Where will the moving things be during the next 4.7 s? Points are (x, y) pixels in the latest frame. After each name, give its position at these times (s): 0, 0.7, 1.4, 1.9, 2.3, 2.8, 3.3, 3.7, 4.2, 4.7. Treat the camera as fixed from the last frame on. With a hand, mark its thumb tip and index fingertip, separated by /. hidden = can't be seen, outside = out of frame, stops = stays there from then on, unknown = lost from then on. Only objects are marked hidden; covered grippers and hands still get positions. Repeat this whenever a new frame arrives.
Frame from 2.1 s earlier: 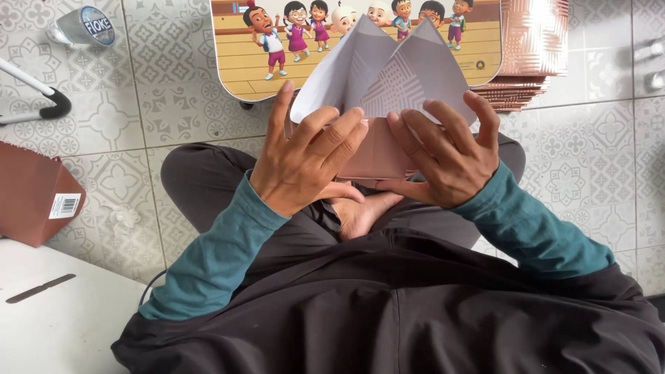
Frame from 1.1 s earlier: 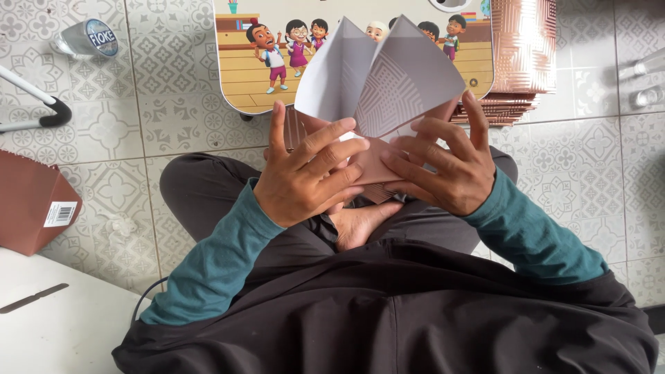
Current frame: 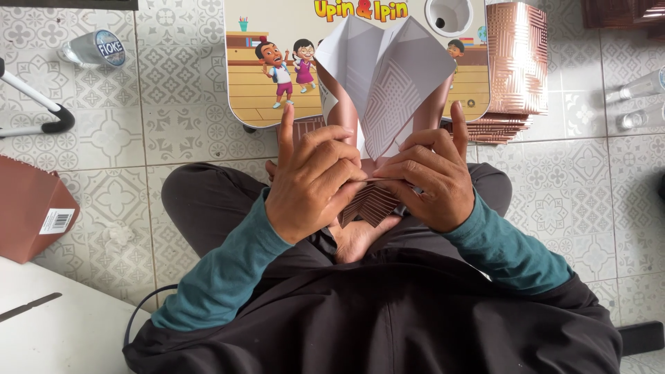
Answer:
rose-gold patterned paper gift bag: (380, 125) (384, 125) (376, 126) (376, 122) (375, 125) (367, 153) (363, 187) (371, 190) stops
left hand: (361, 169)/(354, 179) (353, 168)/(349, 182) (361, 165)/(380, 178) (383, 170)/(378, 180) (382, 176)/(379, 182) (349, 174)/(327, 126) (357, 169)/(365, 148) (362, 173)/(376, 158) (374, 171)/(381, 160) (370, 172)/(377, 172)
right hand: (375, 171)/(378, 173) (402, 171)/(413, 176) (400, 166)/(400, 152) (394, 174)/(401, 164) (394, 178)/(390, 177) (424, 202)/(415, 203) (422, 214)/(423, 160) (402, 166)/(409, 144) (402, 162)/(411, 149) (402, 167)/(414, 159)

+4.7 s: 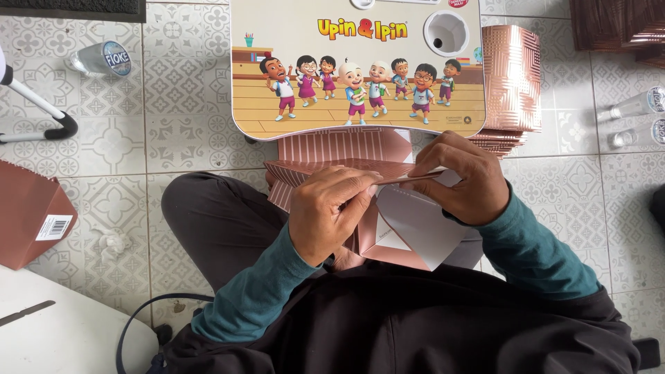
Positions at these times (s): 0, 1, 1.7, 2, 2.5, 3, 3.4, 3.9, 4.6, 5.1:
rose-gold patterned paper gift bag: (376, 205) (384, 203) (375, 182) (377, 177) (378, 166) (372, 162) (373, 160) (375, 157) (375, 152) (367, 192)
left hand: (371, 185)/(378, 185) (367, 164)/(369, 116) (373, 231)/(362, 248) (358, 215)/(345, 241) (361, 193)/(357, 208) (364, 202)/(357, 199) (356, 210)/(352, 212) (352, 208)/(349, 219) (395, 225)/(375, 195) (347, 204)/(373, 209)
right hand: (403, 180)/(414, 173) (425, 162)/(423, 165) (380, 270)/(382, 216) (394, 247)/(357, 223) (397, 216)/(382, 183) (364, 227)/(381, 196) (377, 220)/(376, 203) (366, 216)/(369, 215) (406, 215)/(399, 216) (399, 209)/(399, 195)

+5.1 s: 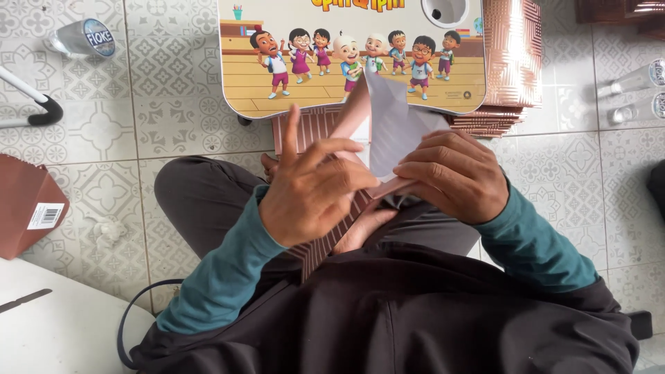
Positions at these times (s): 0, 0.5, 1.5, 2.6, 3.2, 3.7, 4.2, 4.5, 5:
rose-gold patterned paper gift bag: (366, 166) (371, 185) (385, 179) (375, 233) (376, 231) (373, 238) (379, 239) (376, 238) (374, 241)
left hand: (345, 179)/(373, 183) (377, 183)/(373, 190) (370, 210)/(366, 206) (364, 208)/(383, 188) (363, 196)/(371, 197) (365, 190)/(370, 195) (359, 193)/(364, 196) (357, 190)/(366, 181) (364, 195)/(370, 197)
right hand: (399, 183)/(398, 168) (392, 197)/(396, 183) (420, 206)/(414, 200) (400, 204)/(402, 190) (401, 196)/(404, 190) (371, 193)/(376, 192) (396, 189)/(399, 181) (395, 190)/(399, 185) (408, 195)/(412, 193)

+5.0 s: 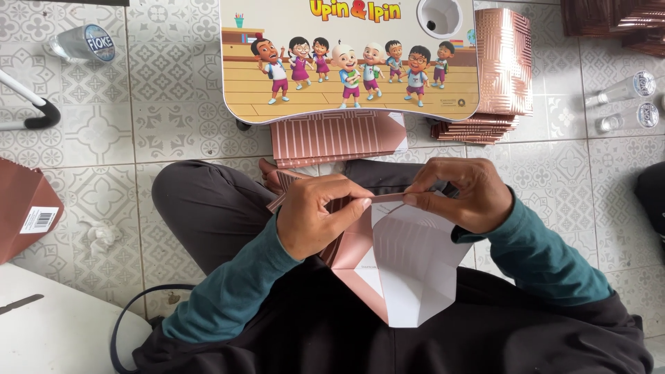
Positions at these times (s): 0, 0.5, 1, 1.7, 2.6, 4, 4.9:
rose-gold patterned paper gift bag: (374, 244) (362, 231) (379, 243) (357, 59) (346, 64) (351, 50) (357, 31)
left hand: (364, 199)/(369, 200) (331, 179)/(333, 176) (300, 243)/(312, 232) (307, 114)/(309, 88) (301, 108)/(310, 105) (313, 80)/(301, 59) (313, 47)/(306, 24)
right hand: (407, 198)/(411, 197) (455, 166)/(456, 166) (479, 239)/(460, 184) (413, 100)/(408, 90) (397, 103)/(397, 99) (388, 79)/(412, 58) (400, 43)/(420, 29)

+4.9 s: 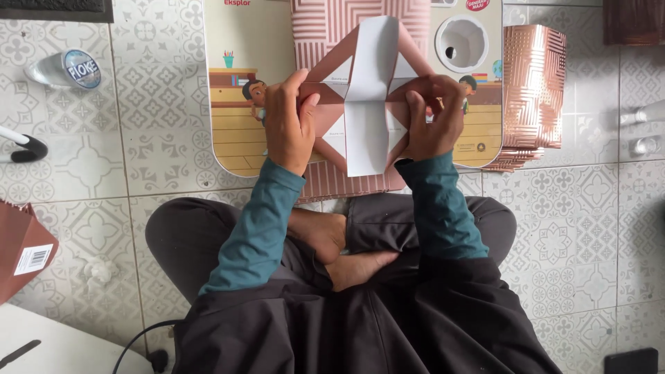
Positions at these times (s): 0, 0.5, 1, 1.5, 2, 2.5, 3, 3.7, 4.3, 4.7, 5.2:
rose-gold patterned paper gift bag: (364, 78) (357, 75) (355, 70) (356, 68) (355, 64) (356, 56) (357, 60) (353, 67) stops
left hand: (313, 95)/(305, 70) (327, 96)/(320, 88) (334, 120)/(321, 95) (345, 134)/(343, 104) (345, 130)/(334, 99) (307, 79)/(311, 60) (310, 82)/(325, 90) (341, 110)/(322, 88) (340, 110)/(322, 85) (340, 111)/(333, 84) (339, 114)/(335, 86)
right hand: (414, 90)/(439, 77) (399, 95)/(400, 99) (394, 116)/(398, 94) (387, 120)/(385, 99) (348, 124)/(339, 102) (400, 72)/(401, 56) (415, 81)/(396, 75) (338, 101)/(329, 83) (398, 97)/(402, 85) (398, 98)/(408, 77) (380, 115)/(406, 77)

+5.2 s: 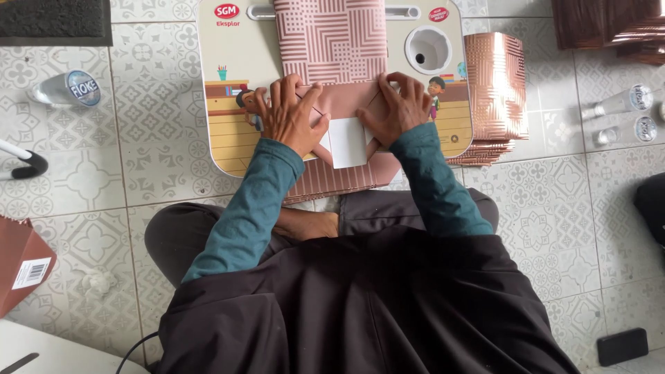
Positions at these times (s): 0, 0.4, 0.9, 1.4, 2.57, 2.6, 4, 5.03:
left hand: (324, 113)/(318, 87) (329, 118)/(318, 106) (318, 161)/(325, 119) (321, 159)/(325, 120) (321, 157)/(327, 124) (321, 157)/(328, 123) (324, 107)/(340, 107) (326, 97)/(348, 86)
right hand: (361, 112)/(381, 77) (366, 127)/(365, 112) (359, 160)/(362, 115) (390, 100)/(385, 82) (364, 177)/(373, 127) (365, 179)/(374, 129) (310, 156)/(305, 143) (357, 144)/(359, 129)

